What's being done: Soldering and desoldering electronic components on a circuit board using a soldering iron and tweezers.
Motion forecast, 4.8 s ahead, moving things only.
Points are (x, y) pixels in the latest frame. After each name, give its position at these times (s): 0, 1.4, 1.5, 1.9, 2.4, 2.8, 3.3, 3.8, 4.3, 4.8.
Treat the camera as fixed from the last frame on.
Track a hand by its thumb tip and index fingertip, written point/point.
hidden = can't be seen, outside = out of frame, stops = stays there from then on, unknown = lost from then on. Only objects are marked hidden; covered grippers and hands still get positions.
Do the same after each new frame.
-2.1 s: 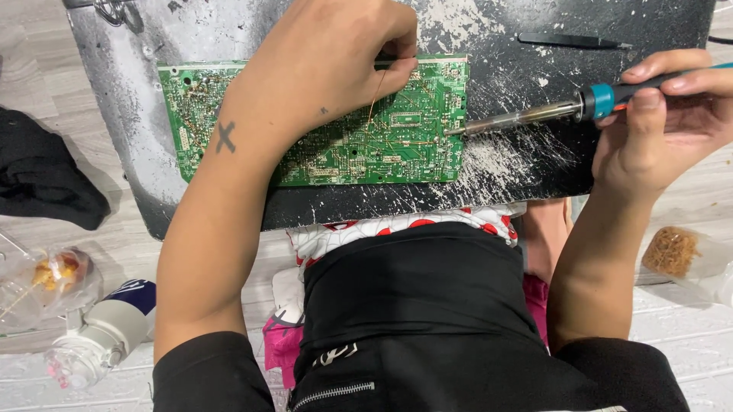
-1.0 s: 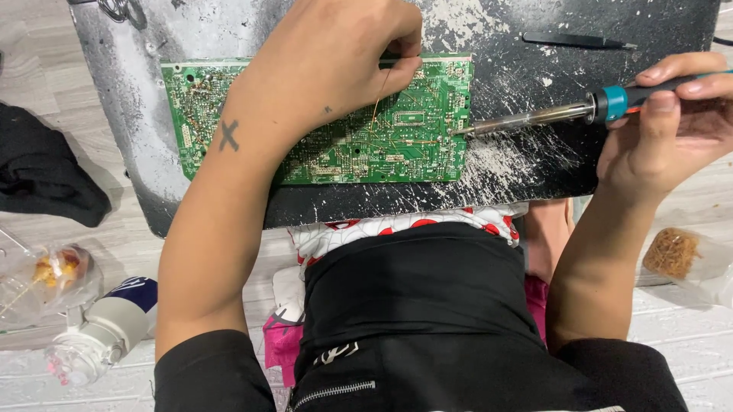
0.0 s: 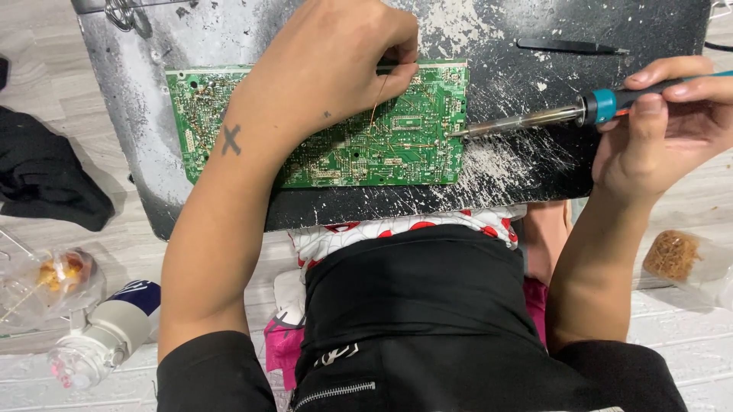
left hand: (393, 57)/(384, 69) (388, 58)/(391, 70) (389, 58)/(392, 74) (399, 57)/(393, 70) (415, 57)/(399, 70) (415, 66)/(403, 72) stops
right hand: (653, 92)/(674, 98) (658, 91)/(681, 94) (655, 91)/(678, 94) (666, 95)/(692, 98) (668, 88)/(683, 95) (658, 87)/(680, 93) stops

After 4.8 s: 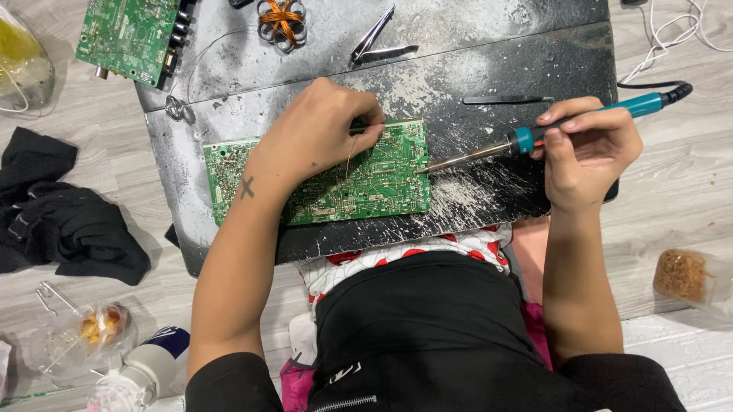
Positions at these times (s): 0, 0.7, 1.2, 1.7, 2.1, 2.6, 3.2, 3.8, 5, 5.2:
long green and orange circuit board: (318, 175) (318, 175) (318, 175) (318, 175) (318, 175) (318, 175) (318, 175) (318, 175) (316, 203) (315, 226)
teal-handled soldering iron: (523, 140) (524, 138) (522, 137) (521, 137) (524, 137) outside outside hidden hidden hidden
left hand: (377, 122)/(368, 132) (375, 124)/(368, 131) (378, 124)/(369, 132) (375, 126)/(368, 131) (375, 124)/(368, 132) (377, 127)/(368, 133) (367, 114)/(364, 117) (364, 82)/(357, 83) (319, 166)/(318, 151) (311, 227)/(317, 224)
right hand: (552, 125)/(572, 127) (552, 121)/(572, 126) (550, 124)/(570, 126) (551, 124)/(571, 126) (553, 124)/(586, 106) outside outside (409, 72)/(395, 26) (425, 152)/(419, 156) (433, 212)/(435, 199)

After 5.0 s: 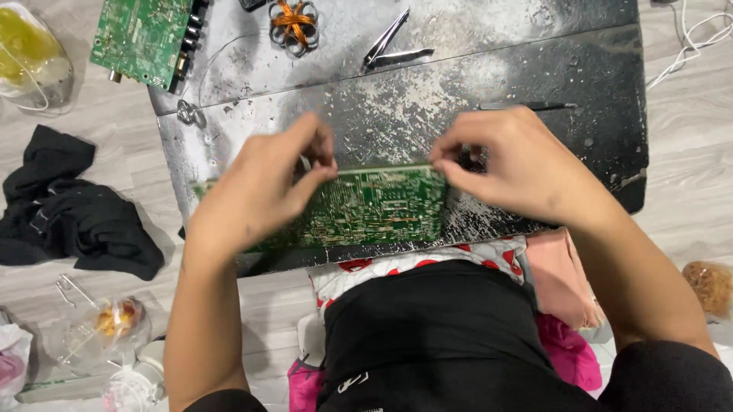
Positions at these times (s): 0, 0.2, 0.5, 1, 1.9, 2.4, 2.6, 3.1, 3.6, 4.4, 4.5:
long green and orange circuit board: (326, 209) (325, 233) (331, 268) (337, 267) (337, 261) (337, 191) (347, 194) (366, 201) (369, 198) (374, 196) (373, 194)
left hand: (328, 177)/(327, 163) (319, 243)/(325, 239) (344, 323)/(343, 332) (352, 323)/(345, 334) (362, 308)/(367, 309) (337, 161)/(350, 166) (349, 149)/(365, 143) (367, 154)/(379, 144) (383, 151)/(385, 139) (390, 148)/(387, 155) (391, 149)/(391, 153)
right hand: (438, 163)/(431, 167) (445, 226)/(447, 213) (465, 290)/(454, 279) (463, 284)/(457, 277) (473, 278)/(460, 265) (455, 137)/(435, 128) (441, 179)/(431, 154) (429, 151)/(427, 143) (405, 145)/(413, 139) (434, 151)/(429, 144) (439, 155)/(434, 150)

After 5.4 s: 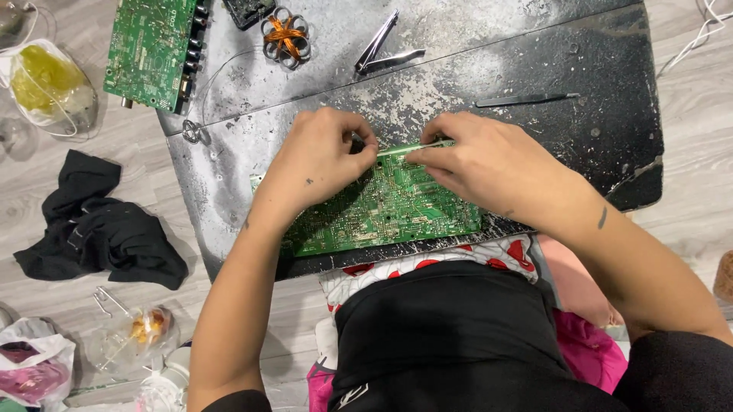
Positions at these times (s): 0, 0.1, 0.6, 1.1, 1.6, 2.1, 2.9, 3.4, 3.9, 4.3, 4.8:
left hand: (368, 149)/(373, 162) (371, 149)/(374, 162) (369, 153)/(374, 165) (363, 154)/(368, 164) (360, 154)/(364, 163) (371, 151)/(370, 161) (364, 151)/(369, 157) (363, 153)/(367, 159) (370, 145)/(373, 146) (368, 140)/(373, 143) (358, 138)/(363, 143)
right hand: (431, 170)/(412, 159) (431, 171)/(407, 158) (436, 175)/(398, 157) (429, 170)/(389, 157) (427, 173)/(391, 159) (423, 171)/(390, 159) (426, 163)/(393, 137) (454, 157)/(404, 138) (463, 156)/(405, 136) (457, 156)/(402, 137) (447, 162)/(394, 154)

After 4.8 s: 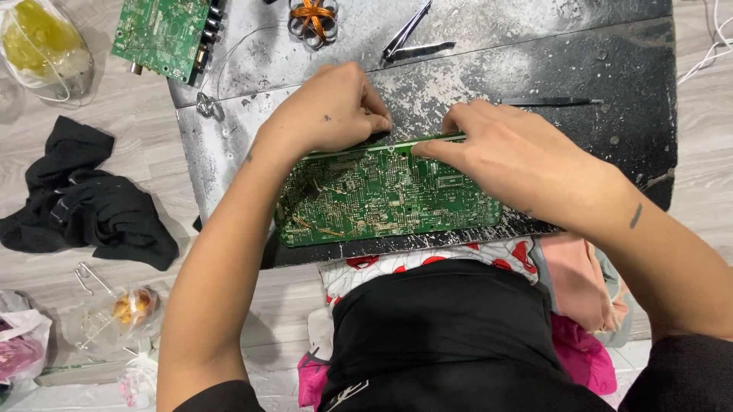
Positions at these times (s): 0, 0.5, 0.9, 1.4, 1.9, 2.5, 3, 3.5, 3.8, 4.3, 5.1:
left hand: (384, 123)/(387, 130) (381, 126)/(392, 133) (397, 141)/(403, 142) (386, 141)/(405, 153) (400, 146)/(403, 141) (386, 157)/(407, 129) (289, 123)/(276, 143) (402, 149)/(418, 127) (398, 150)/(428, 120) (396, 147)/(429, 119) (403, 138)/(419, 130)
right hand: (473, 156)/(419, 144) (479, 163)/(421, 143) (504, 169)/(424, 145) (488, 161)/(410, 136) (476, 160)/(409, 139) (478, 156)/(405, 136) (499, 146)/(406, 132) (486, 156)/(408, 132) (490, 159)/(414, 133) (498, 154)/(429, 116) (461, 150)/(431, 119)

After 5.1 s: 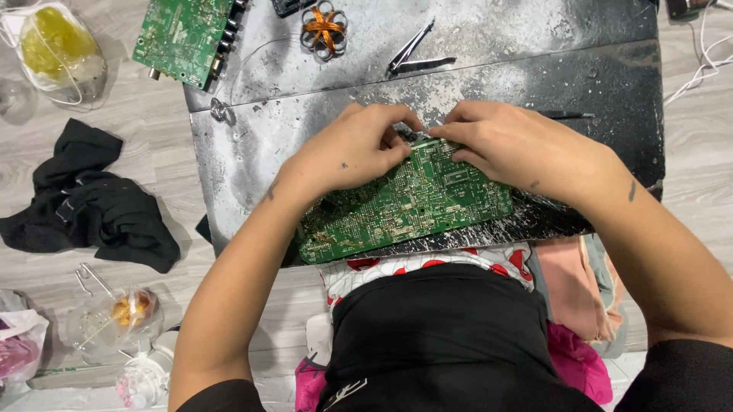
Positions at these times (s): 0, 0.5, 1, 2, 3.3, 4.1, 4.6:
black tweezers: (553, 114) (553, 114) (553, 114) (543, 113) (410, 115) outside (252, 7)
left hand: (405, 146)/(420, 138) (393, 139)/(403, 140) (206, 228)/(235, 255) (207, 241)/(230, 235) (404, 136)/(411, 98) (237, 11)/(241, 7) (240, 17)/(244, 15)
right hand: (458, 158)/(431, 129) (467, 140)/(450, 113) (532, 84)/(526, 90) (549, 120)/(553, 105) (435, 84)/(429, 106) outside outside

